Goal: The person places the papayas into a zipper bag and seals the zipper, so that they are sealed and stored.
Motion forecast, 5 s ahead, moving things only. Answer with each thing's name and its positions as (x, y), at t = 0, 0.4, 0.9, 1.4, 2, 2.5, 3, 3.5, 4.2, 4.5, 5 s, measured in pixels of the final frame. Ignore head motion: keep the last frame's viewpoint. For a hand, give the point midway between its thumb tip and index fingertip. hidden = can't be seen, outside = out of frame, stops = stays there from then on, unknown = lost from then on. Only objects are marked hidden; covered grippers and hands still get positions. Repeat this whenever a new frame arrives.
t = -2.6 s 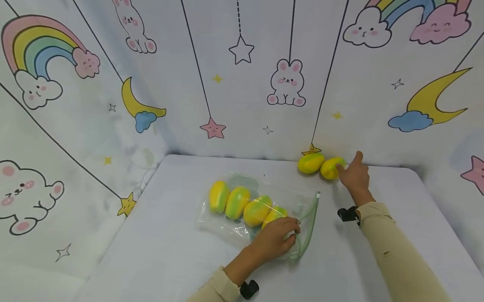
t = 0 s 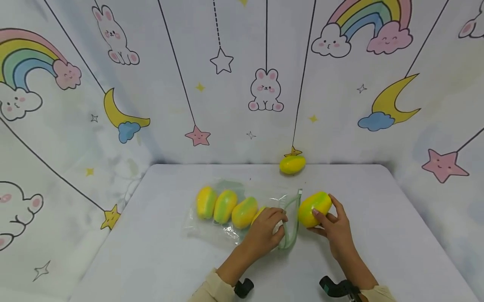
yellow-green papaya: (315, 210) (304, 212) (300, 216) (296, 219) (292, 212) (290, 208) (290, 208) (283, 206) (279, 204) (276, 203) (266, 200)
left hand: (287, 225) (291, 226) (290, 224) (291, 226) (290, 227) (289, 228) (289, 229) (291, 231) (293, 233) stops
right hand: (323, 202) (311, 205) (304, 208) (297, 216) (297, 210) (298, 207) (300, 209) (298, 211) (294, 213) (291, 210) (282, 206)

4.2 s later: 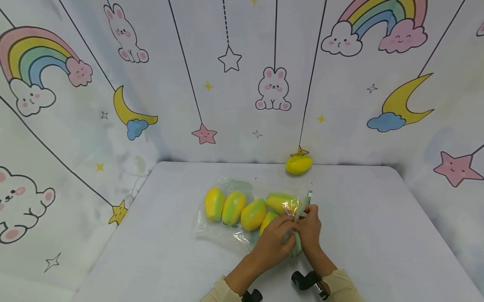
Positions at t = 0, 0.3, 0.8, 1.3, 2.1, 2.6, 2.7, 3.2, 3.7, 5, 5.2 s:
yellow-green papaya: (285, 204) (282, 203) (272, 199) (258, 197) (246, 192) stops
yellow-green papaya: (299, 164) (299, 164) (299, 164) (299, 164) (299, 164) (299, 164) (299, 164) (296, 163) (298, 165) (326, 180) (323, 189)
left hand: (299, 234) (299, 234) (299, 236) (299, 239) (300, 242) (296, 233) (296, 235) (293, 232) (289, 232) (294, 225) (295, 221)
right hand: (300, 214) (297, 210) (288, 206) (276, 200) (269, 206) (315, 202) (317, 191) (293, 162) (297, 168) (334, 173) (334, 184)

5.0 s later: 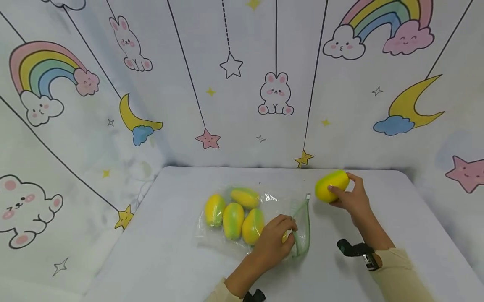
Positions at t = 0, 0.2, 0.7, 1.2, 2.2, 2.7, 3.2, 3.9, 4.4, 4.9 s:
clear zipper bag with green seal: (253, 221) (254, 222) (252, 221) (255, 221) (260, 225) (261, 227) stops
yellow-green papaya: (332, 186) (328, 196) (312, 210) (308, 219) (291, 206) (276, 210) stops
left hand: (297, 233) (298, 229) (298, 228) (301, 230) (313, 246) (314, 251) (314, 252) stops
right hand: (340, 180) (339, 191) (324, 207) (313, 215) (299, 204) (294, 221) (299, 222) (313, 222) (335, 227) (333, 228)

